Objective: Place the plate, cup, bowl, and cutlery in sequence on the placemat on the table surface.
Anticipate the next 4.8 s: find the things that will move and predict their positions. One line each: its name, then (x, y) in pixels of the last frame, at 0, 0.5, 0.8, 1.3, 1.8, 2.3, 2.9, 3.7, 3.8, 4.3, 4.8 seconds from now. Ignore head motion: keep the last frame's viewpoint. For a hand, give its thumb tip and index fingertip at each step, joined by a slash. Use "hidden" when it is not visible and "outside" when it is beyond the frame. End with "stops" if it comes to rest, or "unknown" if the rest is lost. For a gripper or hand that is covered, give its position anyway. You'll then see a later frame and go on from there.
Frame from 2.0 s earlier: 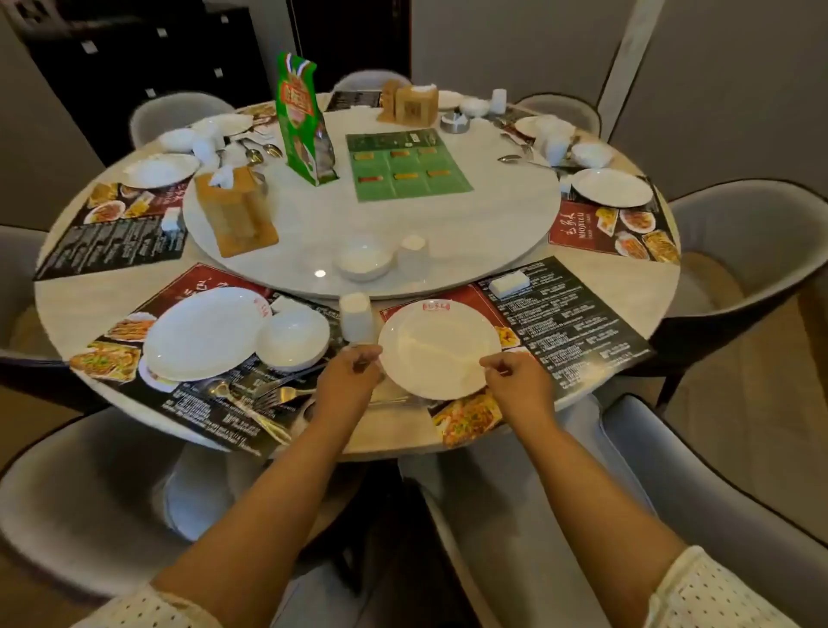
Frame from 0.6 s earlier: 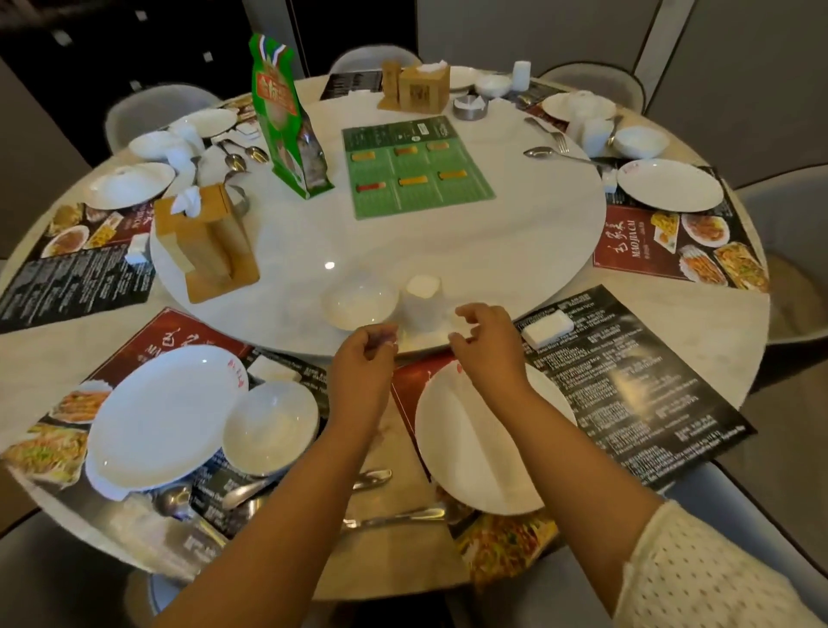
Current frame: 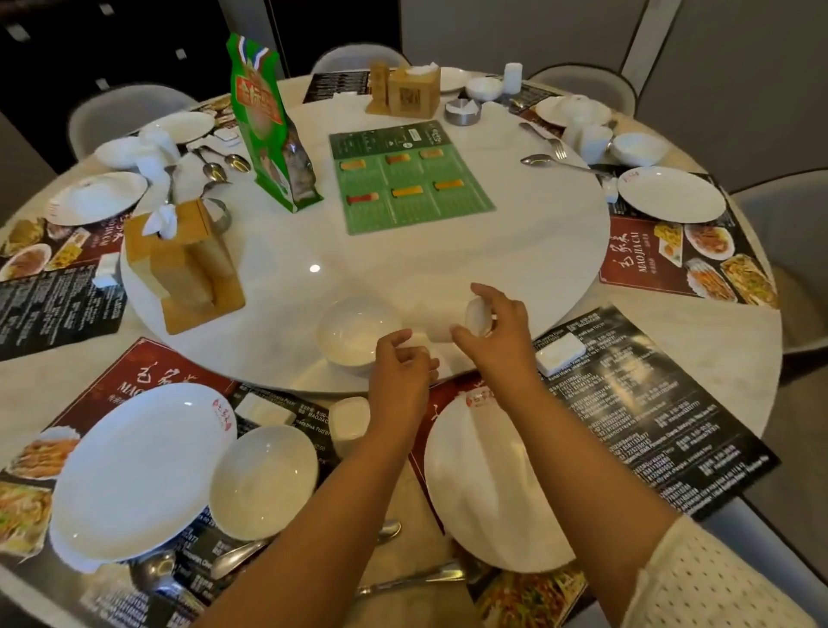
small white cup: (476, 317) (585, 335) (633, 329) (630, 338) stops
small white bowl: (358, 331) (358, 331) (358, 331) (358, 331) (358, 331) (362, 333) (569, 375) (632, 414) stops
left hand: (419, 345)/(410, 328) (543, 308)/(563, 312) (605, 303)/(625, 311) (604, 317)/(613, 316) (402, 322)/(415, 310) (324, 346)/(315, 317) (534, 390)/(523, 351) (599, 419)/(619, 400) (594, 419)/(604, 395) (472, 490)/(452, 447) (382, 562)/(394, 547)
right hand: (454, 327)/(472, 282) (566, 359)/(605, 319) (606, 349)/(652, 327) (605, 358)/(671, 326) (464, 351)/(458, 336) (390, 342)/(401, 317) (611, 398)/(620, 379) (678, 438)/(681, 415) (676, 435)/(690, 420) (613, 512)/(603, 485) (461, 556)/(451, 548)

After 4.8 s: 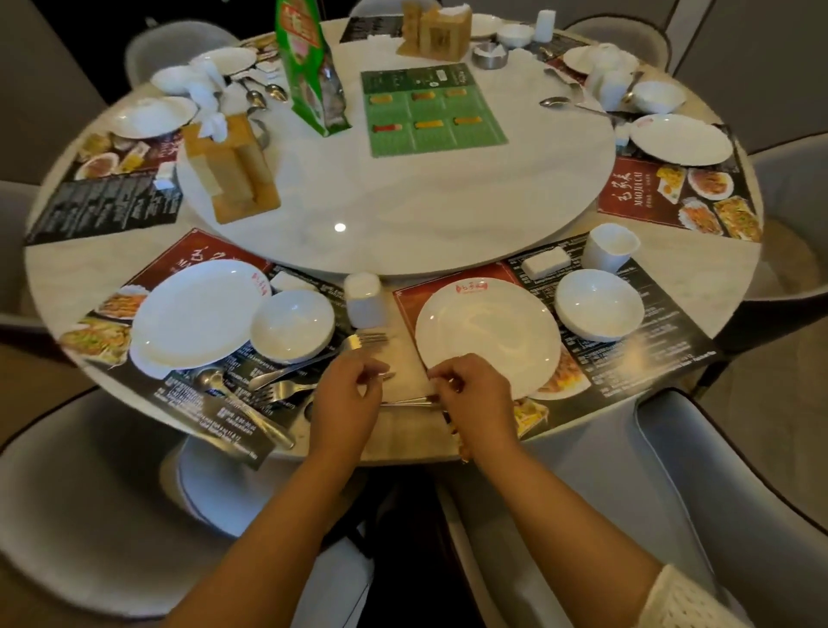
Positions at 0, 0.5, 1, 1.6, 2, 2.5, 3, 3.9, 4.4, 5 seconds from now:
metal spoon: (391, 403) (368, 410) (497, 354) (508, 354) stops
metal fork: (308, 387) (308, 387) (308, 387) (308, 387) (343, 381) (313, 395) (464, 355) (499, 365) stops
left hand: (377, 379)/(387, 367) (350, 410)/(365, 394) (431, 376)/(427, 345) (430, 388)/(438, 362) (325, 399)/(339, 383) (279, 387)/(284, 380) (399, 364)/(401, 343) (439, 379)/(432, 351) (404, 375)/(416, 362) (184, 335)/(195, 324)
right hand: (438, 378)/(431, 373) (400, 404)/(390, 398) (526, 376)/(523, 368) (532, 373)/(528, 363) (402, 381)/(395, 375) (347, 380)/(343, 381) (480, 375)/(471, 376) (509, 375)/(498, 379) (455, 360)/(449, 358) (250, 352)/(235, 345)

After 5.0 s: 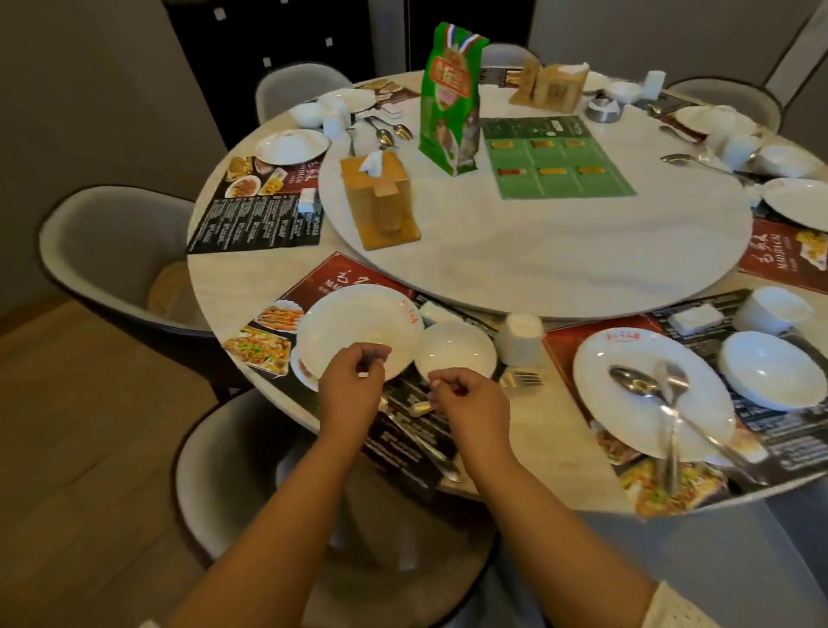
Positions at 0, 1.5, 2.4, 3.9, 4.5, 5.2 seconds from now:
white plate with red logo: (360, 333) (313, 314) stops
metal spoon: (417, 440) (417, 440) (349, 339) (304, 328) stops
metal fork: (507, 382) (507, 382) (507, 382) (453, 394) (469, 427) (364, 352)
left hand: (375, 358)/(388, 349) (279, 326)/(281, 301) (327, 348)/(334, 349) (407, 401)/(413, 388) (429, 436)/(429, 432) (299, 334)/(310, 329)
right hand: (437, 381)/(427, 373) (366, 354)/(360, 342) (346, 304)/(339, 311) (448, 423)/(433, 408) (476, 442)/(472, 440) (364, 362)/(345, 356)

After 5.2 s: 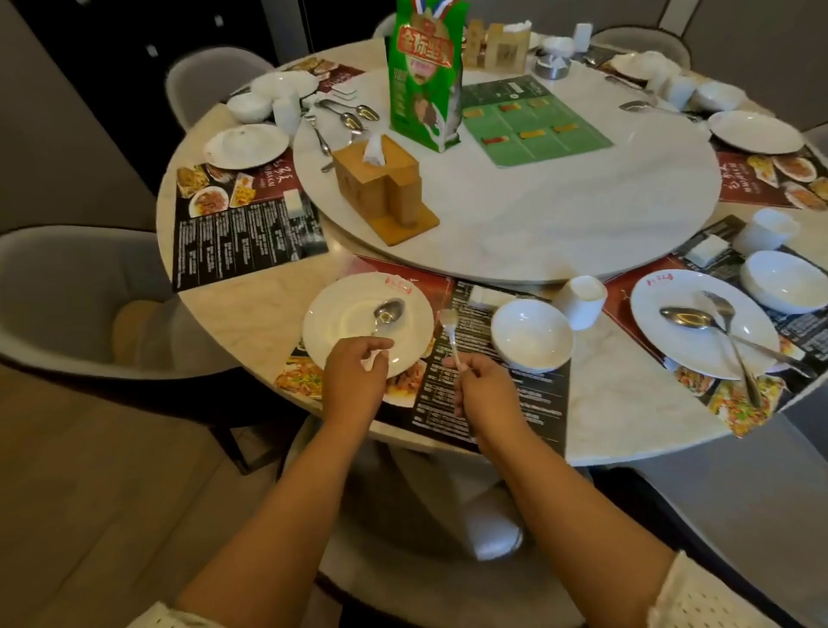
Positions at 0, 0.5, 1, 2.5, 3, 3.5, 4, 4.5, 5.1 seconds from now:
metal fork: (455, 352) (407, 329) (388, 324) (391, 340) stops
small white bowl: (532, 335) (532, 335) (532, 335) (503, 341) (485, 351) stops
small white cup: (580, 302) (580, 302) (580, 302) (580, 302) (580, 302) (576, 300) (557, 288) (553, 304) (555, 304)
left hand: (383, 351)/(392, 342) (323, 329)/(306, 305) (325, 329)/(313, 304) (460, 330)/(466, 326) (460, 339)/(448, 315) (538, 293)/(551, 285) (522, 263)/(537, 270) (528, 270)/(548, 284) (458, 321)/(466, 307)
right hand: (463, 362)/(442, 361) (416, 345)/(416, 322) (401, 345)/(401, 324) (535, 363)/(538, 341) (531, 353)/(540, 339) (571, 295)/(591, 259) (551, 308)/(580, 273) (540, 325)/(563, 294) (536, 348)/(535, 343)

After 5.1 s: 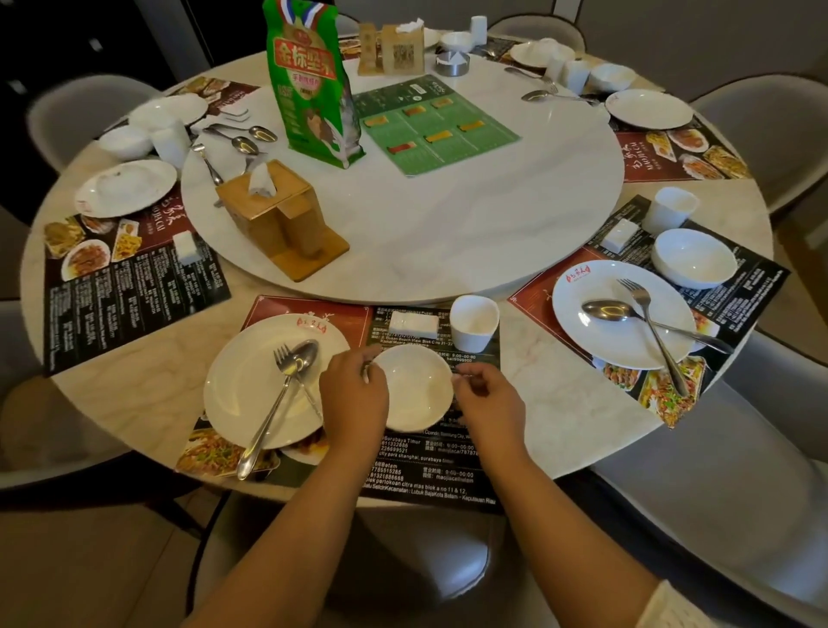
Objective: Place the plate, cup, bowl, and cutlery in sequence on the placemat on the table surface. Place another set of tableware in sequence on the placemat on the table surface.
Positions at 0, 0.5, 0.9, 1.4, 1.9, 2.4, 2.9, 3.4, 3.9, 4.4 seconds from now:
left hand: (371, 362)/(379, 343) (376, 364)/(382, 340) (451, 316)/(460, 305) (408, 331)/(411, 310) (132, 390)/(140, 372) outside outside outside outside outside
right hand: (458, 376)/(458, 369) (462, 384)/(466, 378) (492, 338)/(501, 322) (470, 345)/(464, 325) (212, 386)/(194, 375) (28, 404)/outside (28, 306)/(13, 293) (12, 254)/outside outside outside

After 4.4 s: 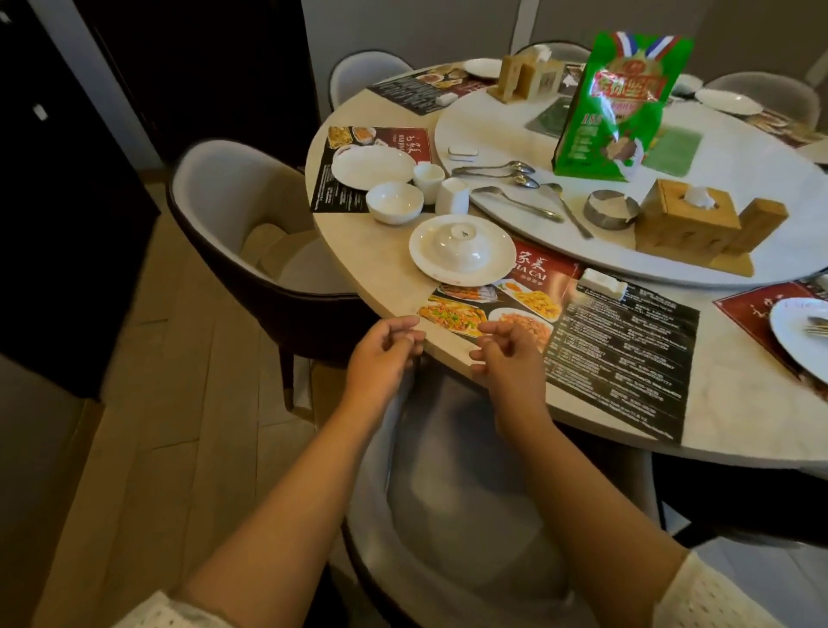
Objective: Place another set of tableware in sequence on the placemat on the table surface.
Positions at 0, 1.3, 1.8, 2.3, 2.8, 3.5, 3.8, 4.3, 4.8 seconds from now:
white plate with red logo: (462, 250) (459, 251) (482, 275) (508, 294) (506, 287) stops
small white bowl: (462, 243) (462, 243) (462, 243) (462, 243) (510, 281) (556, 274) (609, 307) (612, 326) (614, 310)
left hand: (408, 334)/(419, 320) (415, 238)/(423, 228) (429, 254)/(435, 241) (455, 272)/(461, 260) (464, 257)/(474, 240) (530, 253)/(540, 251) (581, 292)/(577, 290) (578, 312)/(585, 303) (551, 286)/(565, 280)
right hand: (485, 336)/(481, 325) (506, 272)/(514, 266) (531, 301)/(535, 290) (558, 321)/(563, 309) (484, 279)/(531, 247) (605, 259)/(573, 271) (635, 329)/(641, 330) (649, 348)/(653, 340) (606, 319)/(627, 310)

